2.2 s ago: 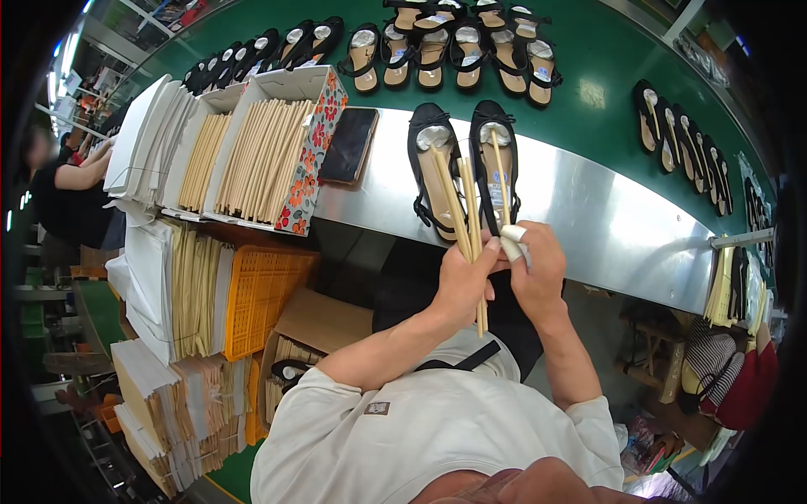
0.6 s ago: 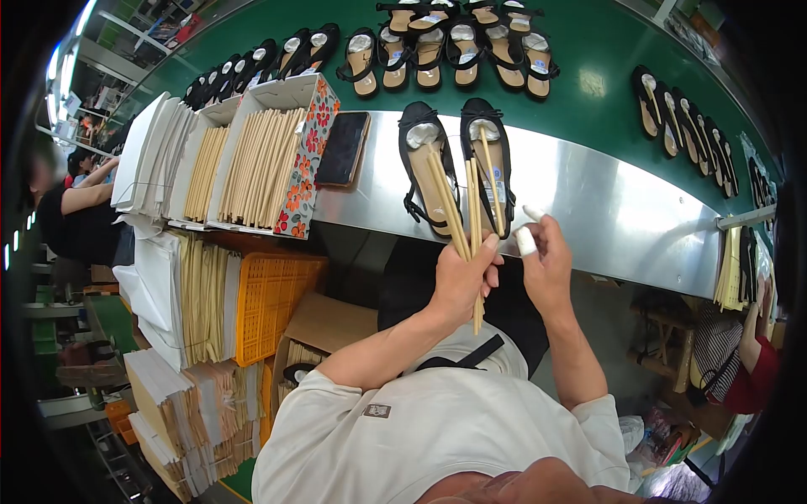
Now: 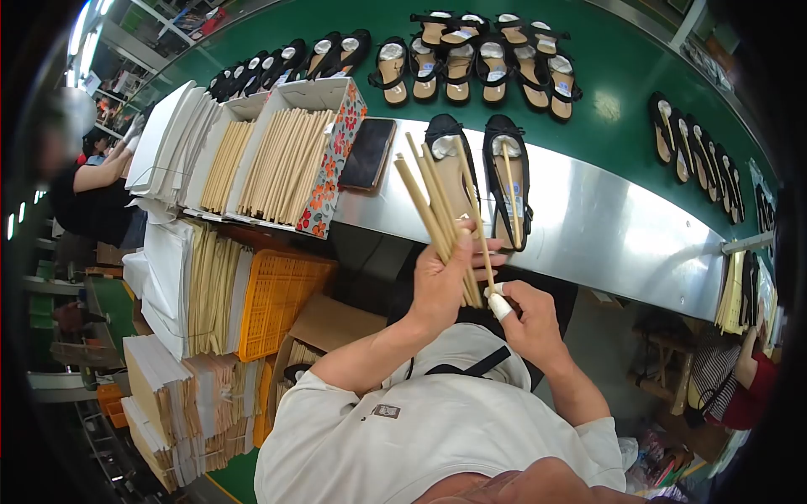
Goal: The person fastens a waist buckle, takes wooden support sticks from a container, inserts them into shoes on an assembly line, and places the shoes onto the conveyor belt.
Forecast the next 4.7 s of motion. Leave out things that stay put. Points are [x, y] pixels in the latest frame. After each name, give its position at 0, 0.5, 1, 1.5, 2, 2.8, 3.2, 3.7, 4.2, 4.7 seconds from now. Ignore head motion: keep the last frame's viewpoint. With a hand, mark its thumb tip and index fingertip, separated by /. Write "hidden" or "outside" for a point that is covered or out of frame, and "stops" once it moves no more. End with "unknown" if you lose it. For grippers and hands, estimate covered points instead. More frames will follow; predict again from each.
bundle of wooden sticks: [441, 224] [478, 219] [461, 211] [450, 205] [452, 206] [430, 229] [424, 235] [427, 246] [426, 240] [448, 230]
black slingback shoe: [449, 170] [444, 174] [442, 170] [446, 173] [449, 170] [455, 174] [453, 172] [451, 172] [452, 173] [501, 178]
black slingback shoe with blue label: [507, 181] [507, 181] [507, 181] [507, 181] [507, 181] [507, 181] [507, 181] [507, 181] [501, 166] [541, 174]
wooden support stick: [512, 194] [512, 194] [512, 194] [512, 194] [512, 194] [512, 194] [512, 194] [512, 194] [501, 161] [548, 167]
wooden support stick: [477, 214] [465, 202] [453, 185] [458, 196] [458, 190] [458, 180] [455, 181] [449, 184] [452, 185] [521, 185]
left hand: [462, 232]/[475, 223] [461, 235]/[461, 223] [461, 237]/[455, 224] [467, 232]/[463, 232] [466, 230]/[465, 231] [463, 235]/[463, 229] [453, 235]/[459, 233] [451, 236]/[461, 233] [452, 238]/[456, 237] [477, 239]/[482, 237]
right hand: [498, 301]/[495, 294] [485, 269]/[477, 277] [472, 258]/[467, 262] [466, 258]/[460, 263] [475, 254]/[477, 246] [481, 239]/[476, 225] [478, 242]/[467, 228] [481, 239]/[475, 220] [491, 205]/[480, 181] [542, 190]/[537, 185]

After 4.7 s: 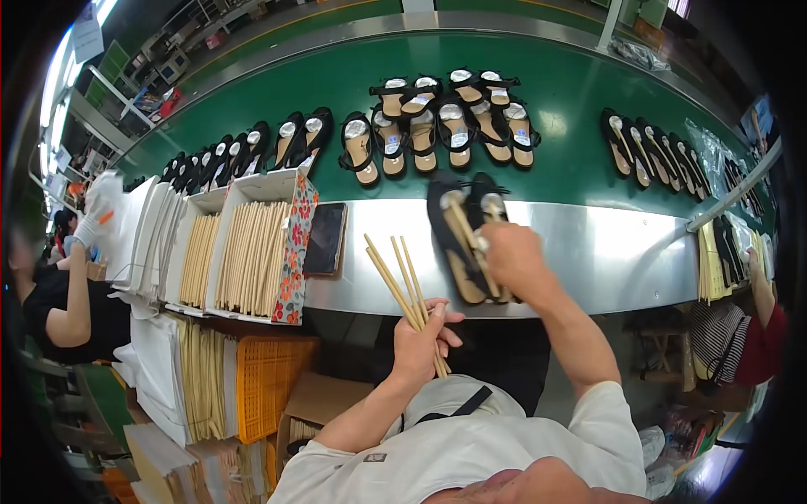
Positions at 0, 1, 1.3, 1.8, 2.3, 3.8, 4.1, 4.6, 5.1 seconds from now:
bundle of wooden sticks: [412, 302] [428, 275] [410, 295] [355, 317] [407, 311] [457, 298] [449, 292] [453, 277] [445, 287]
black slingback shoe: [455, 239] [565, 141] stops
black slingback shoe with blue label: [492, 227] [593, 149] stops
black slingback shoe: [490, 131] [496, 153] [441, 233] [387, 261] stops
black slingback shoe with blue label: [520, 134] [526, 150] [483, 228] [442, 258] [444, 261] [432, 252] [430, 250] [435, 250] [435, 246]
wooden support stick: [496, 222] [567, 130] [567, 130] hidden hidden hidden hidden hidden hidden
wooden support stick: hidden hidden hidden hidden [420, 286] [439, 282] [435, 271] [437, 264] [440, 261]
left hand: [440, 305]/[445, 301] [452, 279]/[458, 277] [437, 297]/[439, 295] [382, 320]/[382, 318] [423, 317]/[432, 302] [445, 316]/[443, 297] [446, 310]/[439, 293] [450, 303]/[443, 296] [447, 303]/[446, 297]
right hand: [493, 246]/[488, 241] [503, 175]/[506, 168] [460, 292]/[462, 282] [451, 316]/[432, 304] [448, 366]/[446, 356] [460, 330]/[454, 338] [454, 322]/[451, 330] [454, 326]/[452, 331] [460, 317]/[461, 307]

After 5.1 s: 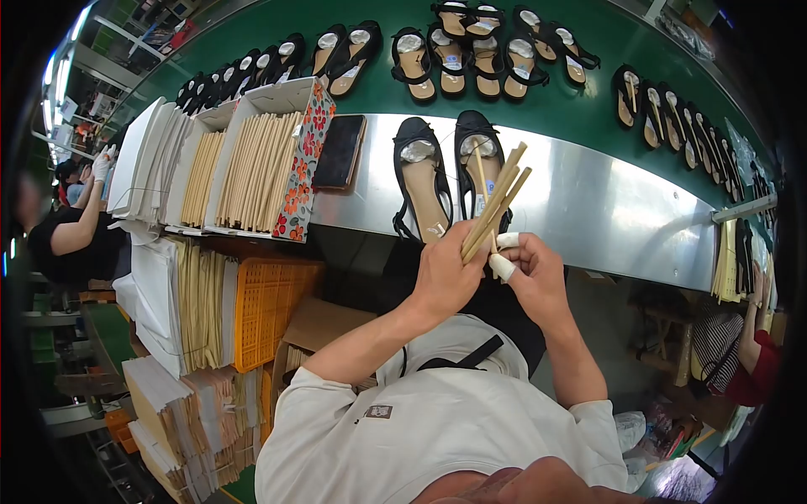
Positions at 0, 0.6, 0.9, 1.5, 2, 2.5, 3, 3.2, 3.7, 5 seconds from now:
bundle of wooden sticks: [487, 220] [447, 227] [451, 222] [452, 220] [455, 215] [436, 233] [391, 220] [409, 213] [448, 215] [437, 197]
wooden support stick: hidden hidden hidden hidden hidden hidden [435, 209] [441, 213] [432, 199] [430, 173]
left hand: [487, 239]/[485, 233] [484, 238]/[485, 231] [491, 239]/[491, 237] [487, 231]/[485, 235] [488, 229]/[491, 235] [464, 249]/[473, 246] [419, 229]/[437, 220] [415, 231]/[419, 221] [436, 244]/[434, 227] [446, 223]/[444, 226]
right hand: [497, 259]/[499, 248] [503, 252]/[503, 231] [514, 234]/[512, 220] [503, 242]/[504, 216] [503, 234]/[506, 210] [492, 293]/[485, 283] [470, 296]/[464, 288] [464, 283]/[456, 286] [456, 263]/[452, 272] [459, 247]/[457, 241]

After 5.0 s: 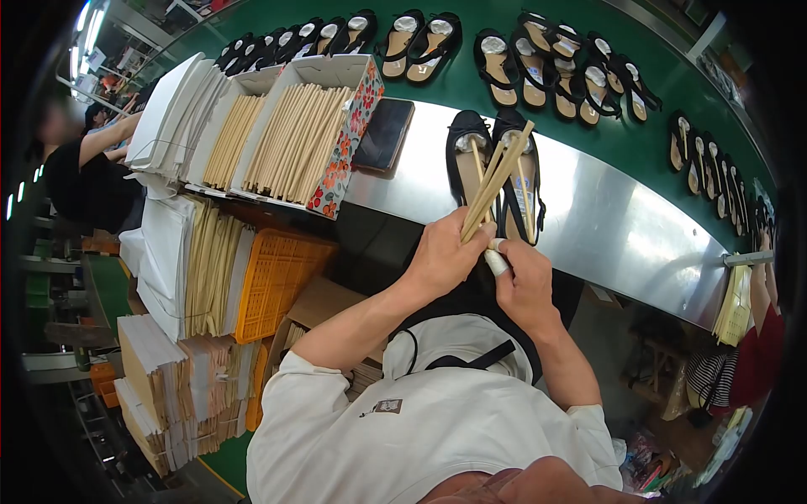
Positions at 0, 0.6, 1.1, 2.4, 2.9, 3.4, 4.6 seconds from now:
bundle of wooden sticks: [484, 202] [445, 229] [444, 221] [437, 232] [434, 226] [476, 219] [482, 192]
black slingback shoe: [469, 170] [472, 172] [471, 169] [465, 166] [461, 160] [517, 166] hidden
black slingback shoe with blue label: [520, 179] [520, 179] [520, 179] [513, 161] [510, 156] [545, 166] hidden
pair of black slingback shoes: [620, 76] [620, 76] [620, 76] [620, 76] [620, 76] [620, 76] [635, 64]
wooden support stick: [525, 195] [525, 195] [525, 195] [514, 161] [508, 152] [554, 163] hidden
wooden support stick: [480, 176] [481, 188] [480, 177] [467, 177] [464, 172] [528, 169] hidden
left hand: [490, 229]/[484, 231] [479, 236]/[483, 234] [484, 237]/[482, 225] [466, 228]/[466, 228] [462, 223]/[464, 223] [500, 233]/[506, 236] [504, 209]/[508, 207]
right hand: [496, 255]/[496, 249] [494, 252]/[496, 232] [497, 238]/[493, 225] [519, 210]/[512, 185] [495, 191]/[485, 172] [550, 196]/[545, 187] [651, 70]/[652, 71]

